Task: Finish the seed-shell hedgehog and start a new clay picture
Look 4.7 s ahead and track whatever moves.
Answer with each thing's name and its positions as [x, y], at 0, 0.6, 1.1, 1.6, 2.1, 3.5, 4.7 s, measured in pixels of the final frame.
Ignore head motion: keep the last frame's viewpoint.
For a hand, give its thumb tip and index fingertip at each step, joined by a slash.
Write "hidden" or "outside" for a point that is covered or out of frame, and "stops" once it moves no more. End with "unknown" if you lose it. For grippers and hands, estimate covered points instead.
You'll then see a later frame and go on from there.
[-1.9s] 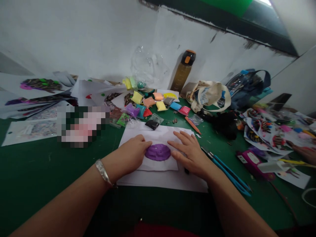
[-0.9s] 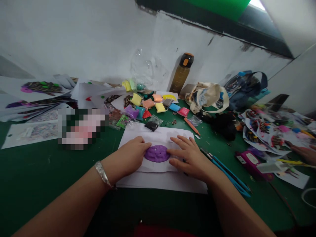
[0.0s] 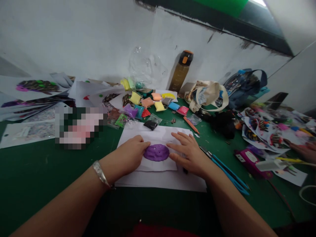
right hand: [170, 156]/[165, 147] [169, 158]/[165, 150] [169, 160]/[164, 149] [161, 162]/[158, 150] [157, 163]/[155, 149] [154, 165]/[153, 149] [157, 164]/[155, 149]

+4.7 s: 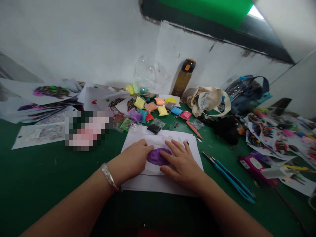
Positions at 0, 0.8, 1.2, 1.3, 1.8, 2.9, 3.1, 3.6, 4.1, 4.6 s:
left hand: [150, 153]/[156, 150] [149, 153]/[156, 151] [148, 154]/[156, 153] [148, 155]/[156, 153] [149, 154]/[155, 155] [150, 159]/[156, 157] [150, 159]/[154, 159] [150, 158]/[156, 157] [153, 164]/[164, 155] [156, 169]/[163, 156]
right hand: [162, 167]/[159, 153] [159, 168]/[156, 153] [158, 166]/[156, 149] [157, 167]/[156, 149] [160, 166]/[157, 148] [166, 177]/[161, 158] [164, 175]/[160, 158] [166, 172]/[161, 156] [166, 171]/[163, 154] [169, 170]/[164, 156]

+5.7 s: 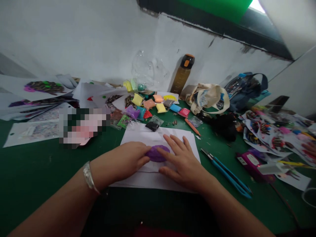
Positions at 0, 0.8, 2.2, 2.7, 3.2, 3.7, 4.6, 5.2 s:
left hand: [151, 159]/[154, 157] [142, 146]/[148, 145] [139, 148]/[145, 151] [143, 147]/[149, 148] [145, 148]/[150, 150] [145, 147]/[150, 148] [147, 147]/[150, 150] [147, 148]/[149, 151]
right hand: [161, 170]/[157, 150] [148, 175]/[146, 152] [147, 168]/[146, 148] [167, 161]/[164, 141] [165, 157]/[162, 138] [167, 153]/[165, 136] [165, 157]/[161, 140] [161, 157]/[159, 140]

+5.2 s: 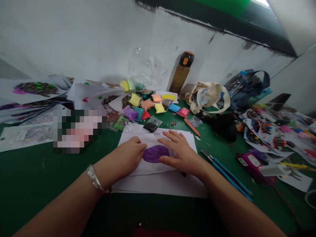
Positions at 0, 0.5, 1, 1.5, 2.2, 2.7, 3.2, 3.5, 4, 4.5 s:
left hand: [144, 151]/[147, 154] [144, 150]/[148, 152] [143, 150]/[148, 152] [144, 151]/[147, 152] [142, 150]/[150, 145] stops
right hand: [160, 160]/[157, 142] [165, 152]/[162, 139] [163, 158]/[159, 145] [168, 152]/[166, 140] [162, 159]/[159, 144] [162, 160]/[158, 145] [161, 163]/[157, 147] [161, 163]/[157, 146] [157, 164]/[153, 146] [170, 162]/[166, 146]

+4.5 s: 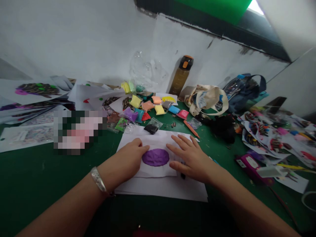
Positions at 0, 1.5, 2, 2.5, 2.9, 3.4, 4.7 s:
right hand: [171, 163]/[167, 147] [166, 184]/[159, 159] [156, 187]/[150, 161] [156, 179]/[153, 153] [154, 179]/[152, 152] [152, 188]/[148, 158] [160, 170]/[159, 149]

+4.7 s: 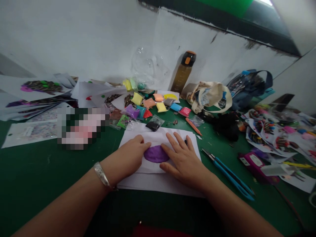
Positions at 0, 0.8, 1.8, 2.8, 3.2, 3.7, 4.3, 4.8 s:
right hand: [161, 166]/[161, 146] [153, 168]/[152, 147] [156, 162]/[156, 145] [171, 173]/[165, 153] [172, 178]/[167, 158] [169, 182]/[162, 162] [164, 184]/[157, 163] [168, 183]/[161, 163]

